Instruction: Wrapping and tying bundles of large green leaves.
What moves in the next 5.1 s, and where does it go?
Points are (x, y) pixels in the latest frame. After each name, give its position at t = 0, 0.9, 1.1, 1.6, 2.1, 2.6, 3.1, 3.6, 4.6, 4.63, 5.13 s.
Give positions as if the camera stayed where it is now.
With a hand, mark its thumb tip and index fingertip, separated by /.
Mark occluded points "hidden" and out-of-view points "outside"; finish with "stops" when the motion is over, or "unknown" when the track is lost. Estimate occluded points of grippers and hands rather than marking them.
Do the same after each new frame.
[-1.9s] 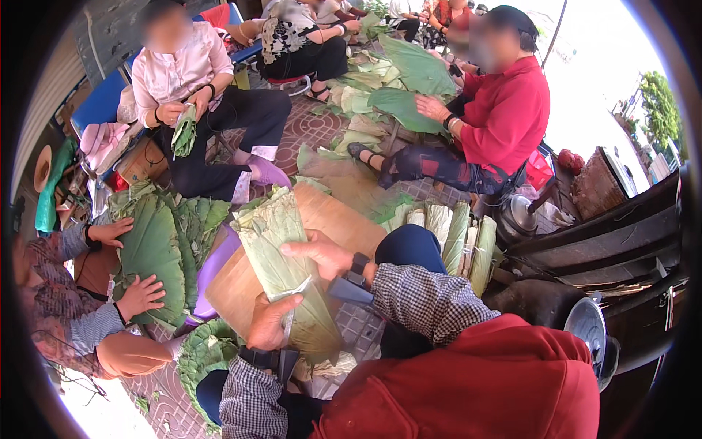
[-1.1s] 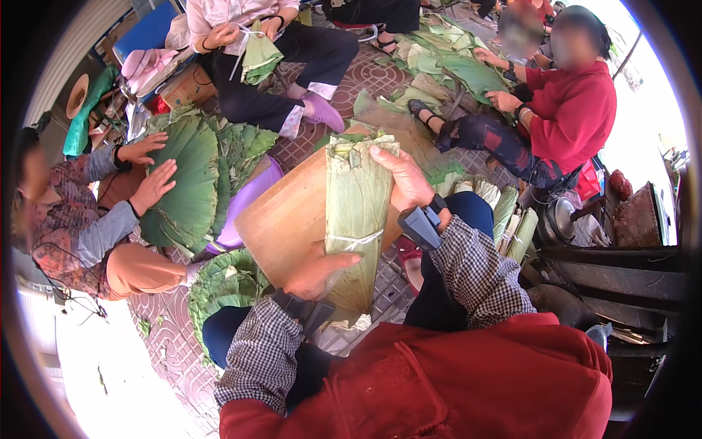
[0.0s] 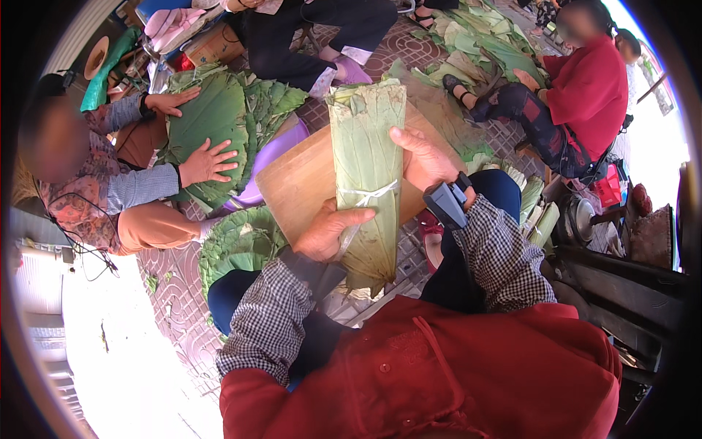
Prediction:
tied bundle of pale green leaves: (369, 189) (326, 162) (318, 155) (351, 146) (325, 196) (332, 188) (336, 187) (359, 186) (380, 190) stops
left hand: (372, 213)/(377, 194) (343, 190)/(344, 174) (340, 190)/(328, 171) (375, 200)/(330, 156) (302, 164)/(310, 150) (323, 176)/(324, 157) (341, 192)/(341, 170) (361, 198)/(365, 178) (381, 230)/(385, 206) stops
right hand: (396, 125)/(372, 120) (374, 153)/(374, 137) (357, 169)/(359, 143) (359, 158)/(355, 141) (338, 193)/(326, 185) (343, 187)/(333, 180) (354, 168)/(345, 150) (364, 160)/(349, 142) (397, 121)/(384, 107) (397, 121)/(384, 107) (403, 112)/(387, 104)

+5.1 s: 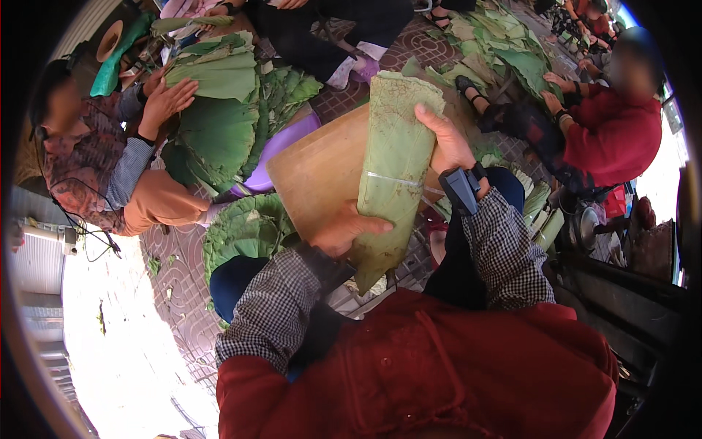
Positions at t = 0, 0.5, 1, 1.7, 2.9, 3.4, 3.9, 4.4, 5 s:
tied bundle of pale green leaves: (394, 179) (368, 166) (397, 138) (342, 166) (314, 151) (308, 158) (325, 168) (388, 155) (370, 169)
left hand: (389, 227)/(395, 203) (373, 207)/(377, 187) (383, 214)/(388, 194) (327, 151)/(332, 137) (297, 146)/(301, 136) (293, 149)/(295, 139) (323, 163)/(326, 149) (367, 203)/(368, 184) (334, 193)/(320, 172)
right hand: (417, 106)/(401, 98) (370, 148)/(359, 140) (408, 113)/(396, 107) (352, 187)/(344, 173) (346, 206)/(338, 197) (348, 211)/(339, 199) (367, 166)/(355, 157) (426, 111)/(415, 102) (412, 180)/(411, 184)

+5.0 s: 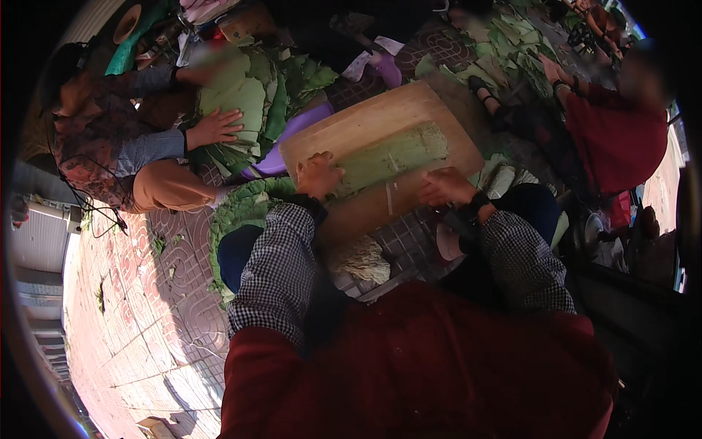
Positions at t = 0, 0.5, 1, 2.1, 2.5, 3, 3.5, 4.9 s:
tied bundle of pale green leaves: (384, 160) (388, 162) (385, 175) (377, 179) (382, 180) (377, 182) stops
left hand: (347, 180)/(335, 160) (393, 192)/(376, 151) (383, 189)/(385, 161) (394, 196)/(381, 168) (393, 203)/(380, 170) (391, 208)/(376, 168) (402, 206)/(385, 169) (383, 210)/(356, 174)
right hand: (425, 173)/(423, 178) (392, 173)/(400, 142) (391, 200)/(397, 161) (393, 186)/(397, 157) (389, 188)/(394, 159) (387, 184)/(391, 157) (395, 179)/(399, 156) (403, 173)/(417, 148)

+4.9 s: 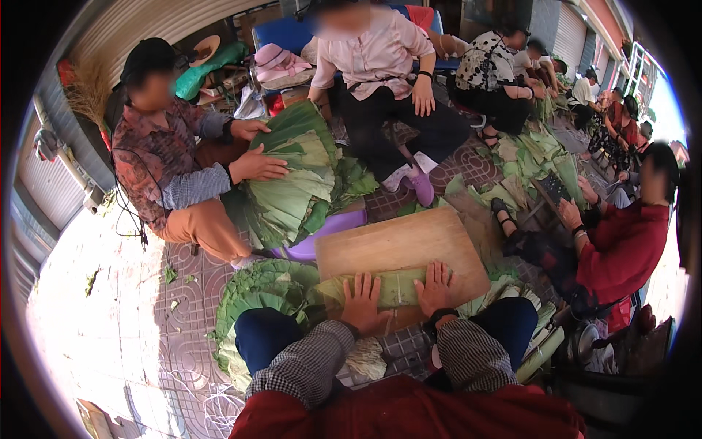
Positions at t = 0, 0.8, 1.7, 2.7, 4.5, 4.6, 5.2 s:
tied bundle of pale green leaves: (389, 289) (390, 286) (389, 286) (389, 282) (405, 289) stops
right hand: (415, 283)/(432, 263) (392, 296)/(402, 272) (414, 289)/(430, 267) (420, 286)/(435, 263) (399, 297)/(404, 274) (399, 297)/(404, 274) (416, 287)/(431, 266)

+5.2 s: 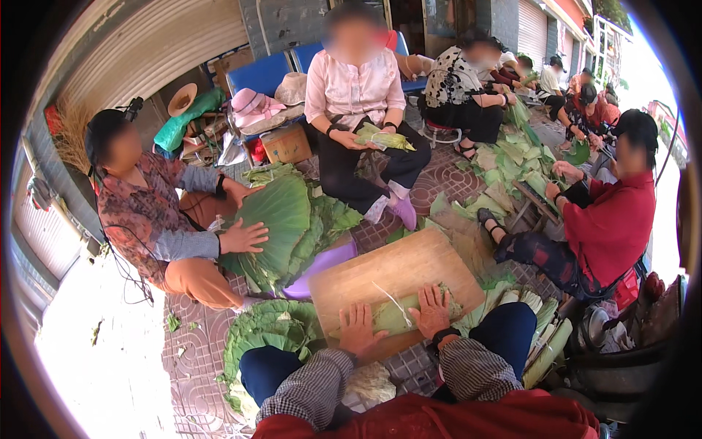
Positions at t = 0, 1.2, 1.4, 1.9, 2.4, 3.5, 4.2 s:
tied bundle of pale green leaves: (397, 314) (399, 314) (398, 312) (398, 315) (398, 318) (402, 330) (405, 288)
left hand: (387, 331)/(366, 304) (388, 331)/(368, 305) (398, 332)/(381, 302) unknown

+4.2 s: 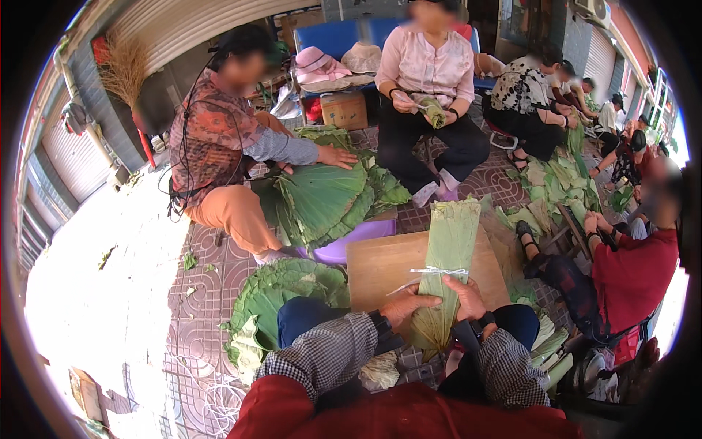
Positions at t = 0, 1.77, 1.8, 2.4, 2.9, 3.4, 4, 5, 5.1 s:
tied bundle of pale green leaves: (445, 274) (448, 271) (449, 270) (414, 288) (396, 285) (436, 276) (416, 268) (440, 286) (438, 287)
left hand: (438, 298)/(441, 284) (431, 322)/(435, 309) (431, 322)/(437, 308) (410, 279)/(417, 272) (377, 230)/(392, 232) (433, 275)/(440, 270) (414, 287)/(415, 274) (430, 316)/(424, 305) (428, 315)/(426, 301)
right hand: (446, 278)/(439, 270) (451, 275)/(440, 263) (451, 275)/(440, 262) (412, 304)/(407, 288) (405, 318)/(402, 307) (430, 308)/(424, 299) (427, 279)/(417, 280) (463, 260)/(448, 258) (457, 265)/(443, 265)

